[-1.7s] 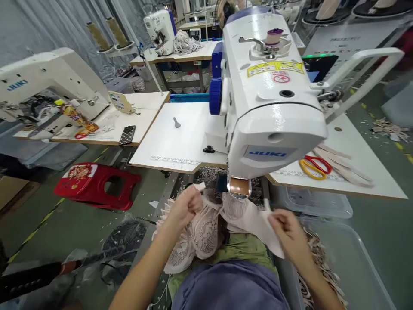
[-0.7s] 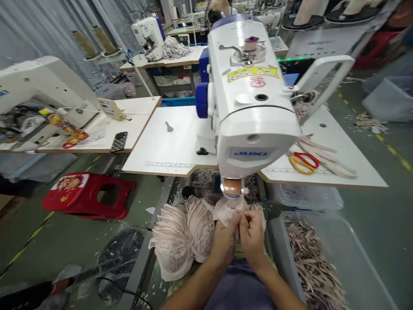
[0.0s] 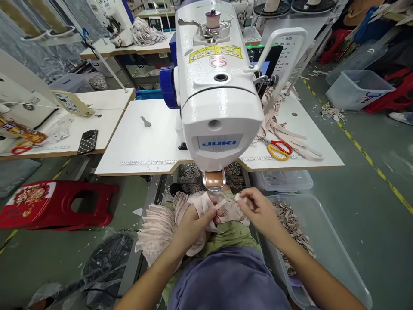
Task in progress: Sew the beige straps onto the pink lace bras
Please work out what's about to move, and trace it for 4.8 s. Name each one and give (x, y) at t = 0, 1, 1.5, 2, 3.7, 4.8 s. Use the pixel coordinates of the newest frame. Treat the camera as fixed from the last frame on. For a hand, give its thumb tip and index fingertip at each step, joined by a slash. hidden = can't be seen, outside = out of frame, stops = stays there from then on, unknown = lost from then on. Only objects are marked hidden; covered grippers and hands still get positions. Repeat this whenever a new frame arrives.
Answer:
pink lace bra: (218, 208) (215, 209) (215, 205) (218, 205) (218, 206) (209, 194)
left hand: (220, 207)/(220, 212) (225, 218)/(225, 222) (226, 213)/(226, 212) (226, 213)/(226, 217) (172, 216)/(193, 182) (205, 194)/(215, 180)
right hand: (238, 203)/(237, 203) (231, 216)/(230, 222) (229, 215)/(229, 221) (236, 214)/(237, 211) (230, 205)/(224, 206) (211, 178)/(210, 176)

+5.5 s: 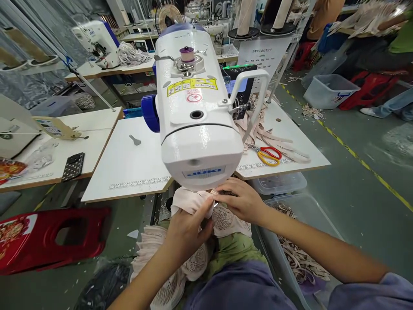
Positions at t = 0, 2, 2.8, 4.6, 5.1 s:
pink lace bra: (210, 215) (213, 212) (212, 210) (225, 211) (227, 216)
left hand: (208, 218)/(212, 196) (214, 214)/(209, 192) (217, 218)/(192, 195) unknown

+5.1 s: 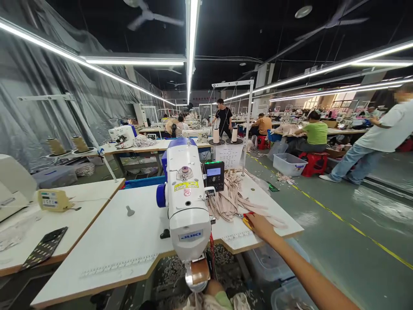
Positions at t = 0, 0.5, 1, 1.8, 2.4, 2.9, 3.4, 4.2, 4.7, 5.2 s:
pink lace bra: outside outside outside outside outside (202, 303) outside outside (201, 308) (197, 305)
red and yellow scissors: (247, 221) (256, 298) outside outside (253, 290) (239, 218) stops
right hand: (248, 221)/(244, 218) (266, 309)/(254, 289) outside outside (257, 289)/(249, 276) unknown

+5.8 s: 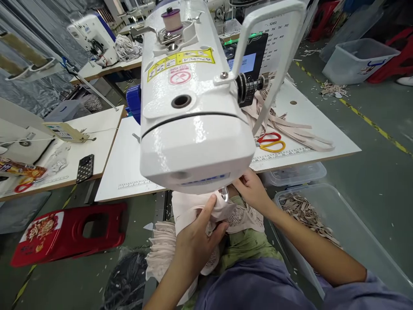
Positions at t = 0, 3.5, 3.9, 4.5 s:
pink lace bra: (210, 211) hidden (242, 212) (235, 229)
beige strap: hidden hidden (258, 142) (255, 196)
right hand: (228, 175)/(226, 176) (256, 127)/(255, 130) (258, 126)/(260, 138) (256, 196)/(253, 194)

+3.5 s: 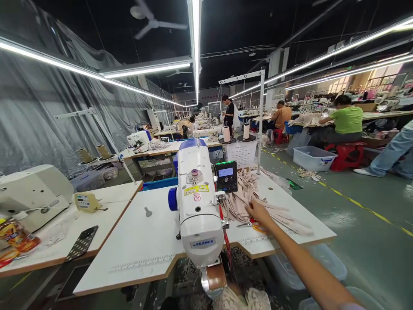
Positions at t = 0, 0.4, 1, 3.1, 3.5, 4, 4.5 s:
red and yellow scissors: (256, 226) (256, 226) (256, 226) (271, 230) outside outside outside
beige strap: hidden (248, 220) (251, 285) outside outside outside outside
right hand: (247, 205)/(247, 208) (245, 207)/(250, 217) (250, 283)/(251, 285) (271, 231)/(265, 223) outside outside outside

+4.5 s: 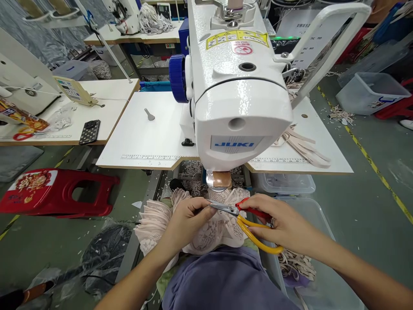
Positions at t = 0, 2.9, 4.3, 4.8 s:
pink lace bra: (214, 227) (237, 218) (224, 213) (223, 212)
red and yellow scissors: (248, 220) (282, 143) stops
beige strap: (213, 206) (247, 178) hidden hidden
left hand: (217, 206)/(217, 216) (228, 195)/(233, 190) (220, 190)/(228, 187) (218, 189)/(226, 187)
right hand: (250, 225)/(237, 210) (247, 171)/(241, 172) unknown

